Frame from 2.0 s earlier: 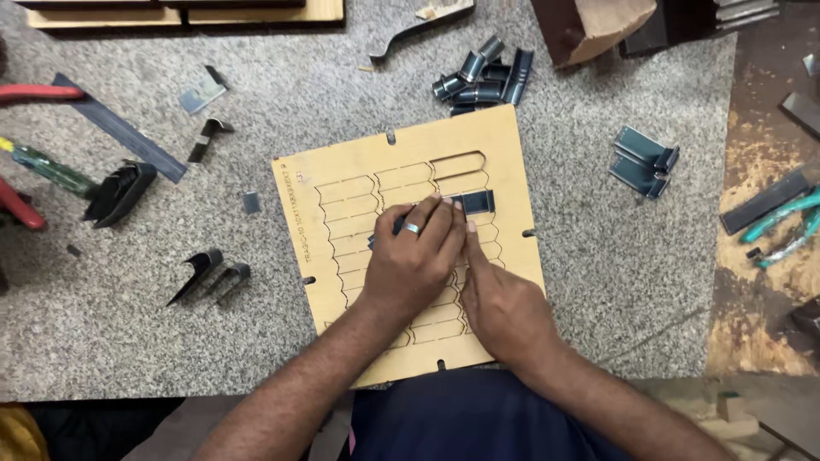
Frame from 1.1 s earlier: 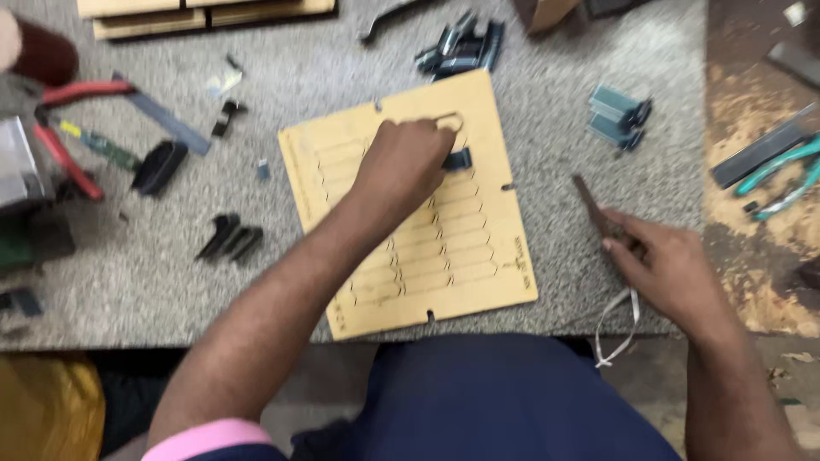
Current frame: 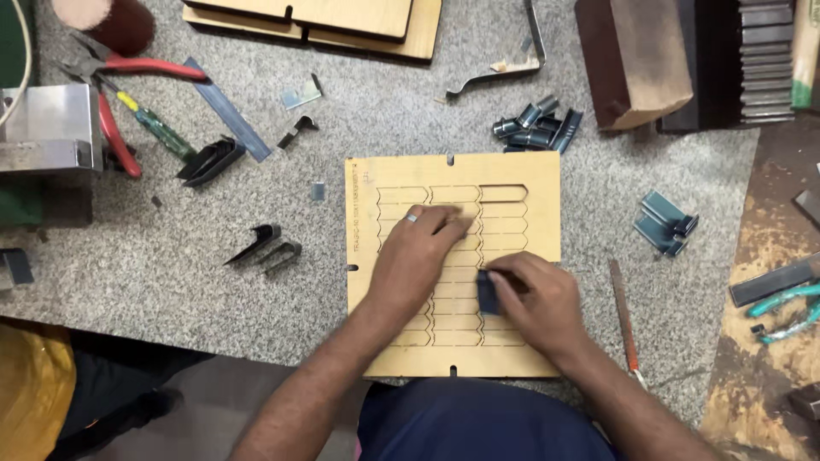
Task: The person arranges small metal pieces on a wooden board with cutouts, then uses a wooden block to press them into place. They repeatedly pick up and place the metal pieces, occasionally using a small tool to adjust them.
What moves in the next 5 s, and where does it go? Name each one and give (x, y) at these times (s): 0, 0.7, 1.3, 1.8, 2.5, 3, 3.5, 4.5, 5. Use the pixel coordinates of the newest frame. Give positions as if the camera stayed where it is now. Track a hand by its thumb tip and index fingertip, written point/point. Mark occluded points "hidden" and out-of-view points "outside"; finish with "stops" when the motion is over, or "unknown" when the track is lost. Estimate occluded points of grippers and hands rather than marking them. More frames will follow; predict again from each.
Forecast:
flat file with red handle: (624, 316) (624, 316) (624, 316) (624, 316) (624, 316) (624, 316) (624, 316) (639, 296) (653, 304)
bent blue steel strip: (439, 241) (457, 246) (423, 242) (429, 246) (425, 241) (413, 241) stops
bent blue steel strip: (488, 292) (448, 265) (439, 244) (454, 241) (443, 249) stops
bent blue steel strip: (668, 213) (668, 213) (668, 213) (668, 213) (686, 218) (577, 277) (502, 254) (506, 230) (507, 233)
left hand: (454, 241)/(464, 217) (453, 249)/(461, 230) (419, 231)/(418, 222) (435, 259)/(426, 221) (439, 261)/(421, 216) (544, 313)/(556, 280) (494, 275)/(500, 256) (480, 245)/(495, 228) (485, 243)/(495, 229)
right hand: (491, 274)/(492, 263) (481, 254)/(471, 230) (442, 255)/(436, 220) (681, 225)/(706, 199) (704, 221)/(727, 196) (586, 291)/(584, 266) (603, 276)/(607, 252) (637, 316)/(645, 310) (651, 316)/(650, 305)

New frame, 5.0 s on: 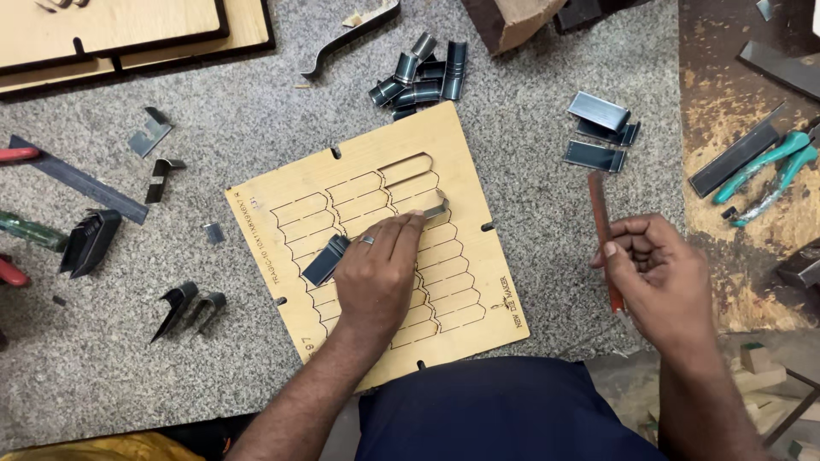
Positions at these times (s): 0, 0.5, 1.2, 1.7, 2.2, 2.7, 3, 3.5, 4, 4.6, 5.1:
flat file with red handle: (605, 241) (588, 244) (448, 257) (424, 242) (423, 239) (427, 238) (448, 271) (570, 265) (566, 250) (571, 250) (572, 245)
bent blue steel strip: (337, 269) (337, 269) (337, 269) (337, 269) (337, 269) (337, 269) (337, 269) (337, 269) (337, 269) (362, 261) (355, 260)
bent blue steel strip: (430, 211) (430, 210) (433, 213) (433, 212) (432, 209) (434, 208) (431, 213) (345, 253) (322, 254) stops
left hand: (409, 230)/(413, 213) (410, 229)/(414, 213) (415, 239)/(418, 219) (417, 233)/(417, 216) (419, 230)/(417, 215) (420, 229)/(418, 212) (409, 239)/(417, 215) (359, 273)/(365, 253) (310, 256)/(304, 245) (358, 284)/(352, 263) (361, 287)/(355, 267)
right hand: (611, 248)/(608, 236) (589, 260)/(591, 220) (456, 285)/(453, 239) (444, 275)/(438, 231) (446, 281)/(439, 236) (446, 278)/(438, 232) (474, 303)/(465, 261) (573, 260)/(580, 221) (571, 252)/(578, 212) stops

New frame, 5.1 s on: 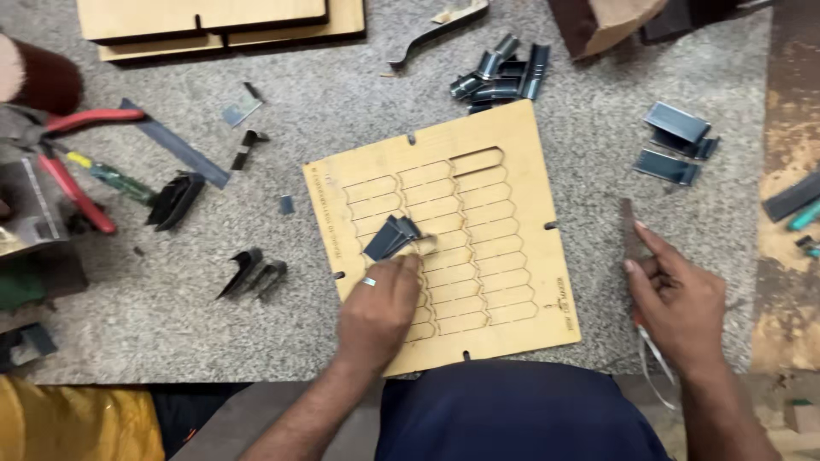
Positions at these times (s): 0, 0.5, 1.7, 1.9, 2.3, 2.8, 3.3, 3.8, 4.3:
flat file with red handle: (632, 256) (630, 259) (661, 238) (661, 238) (661, 238) (651, 243) (662, 242) (634, 250) (612, 266)
bent blue steel strip: (415, 247) (389, 239) stops
bent blue steel strip: (676, 123) (676, 123) (690, 123) (561, 230) (496, 232) (489, 203) (493, 203) (495, 208) (493, 210)
left hand: (413, 276)/(409, 256) (382, 262)/(368, 245) (432, 242)/(390, 202) (464, 283)/(449, 238) (480, 250)/(490, 238) (459, 228)/(474, 205) (466, 226)/(475, 206) (468, 229)/(474, 209) (470, 232)/(474, 216)
right hand: (628, 267)/(639, 226) (627, 265)/(639, 226) (682, 148)/(717, 104) (593, 239)/(588, 225) (617, 248)/(634, 226) (650, 263)/(666, 251) (666, 263)/(679, 259) (641, 268)/(638, 249) (593, 293)/(607, 254)

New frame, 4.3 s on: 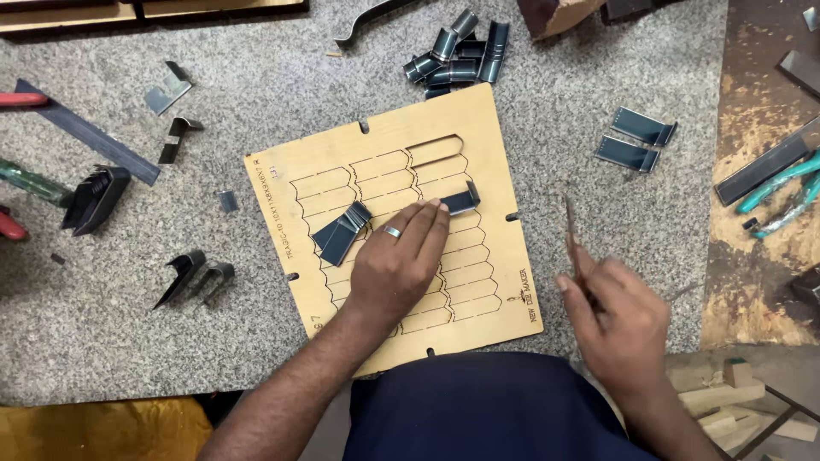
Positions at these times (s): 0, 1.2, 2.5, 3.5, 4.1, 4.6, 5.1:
flat file with red handle: (577, 256) (462, 239) (606, 231) (606, 231) (609, 231) (606, 223) (588, 236)
bent blue steel strip: (457, 201) (457, 202) (348, 227) stops
bent blue steel strip: (642, 127) (642, 127) (642, 127) (525, 307) (466, 188) stops
left hand: (434, 224)/(438, 206) (438, 225)/(442, 205) (334, 266)/(340, 251) (505, 314)/(513, 298) (431, 215)/(448, 193) stops
right hand: (557, 281)/(571, 243) (471, 290)/(466, 234) (654, 180)/(681, 140) (553, 301)/(544, 249) (608, 263)/(625, 257) (613, 261)/(614, 245) (583, 268)/(591, 226)

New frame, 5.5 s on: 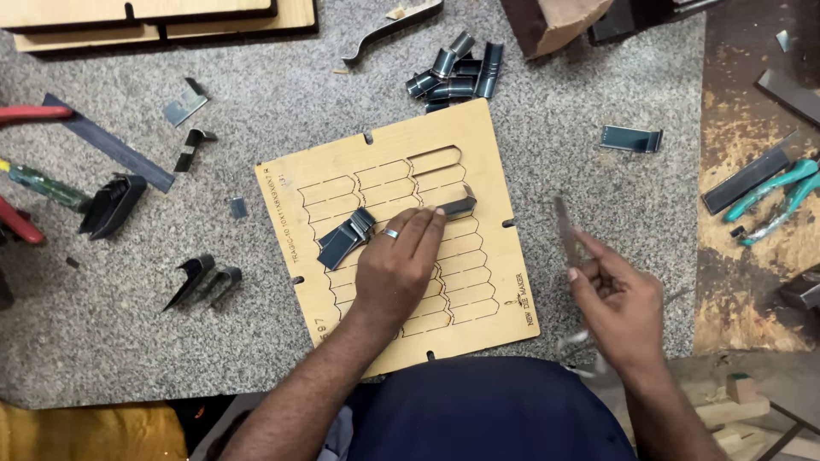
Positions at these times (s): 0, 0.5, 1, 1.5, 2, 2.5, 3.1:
flat file with red handle: (573, 254) (472, 249) (453, 236) (451, 234) (450, 242) (460, 244) (606, 262)
bent blue steel strip: (455, 206) (456, 205) (457, 208) (456, 206) (454, 203) (454, 202) (473, 194)
right hand: (570, 275)/(576, 237) (479, 283)/(476, 238) (461, 279)/(459, 237) (459, 276)/(456, 231) (461, 287)/(457, 242) (468, 293)/(463, 246) (607, 266)/(608, 234)

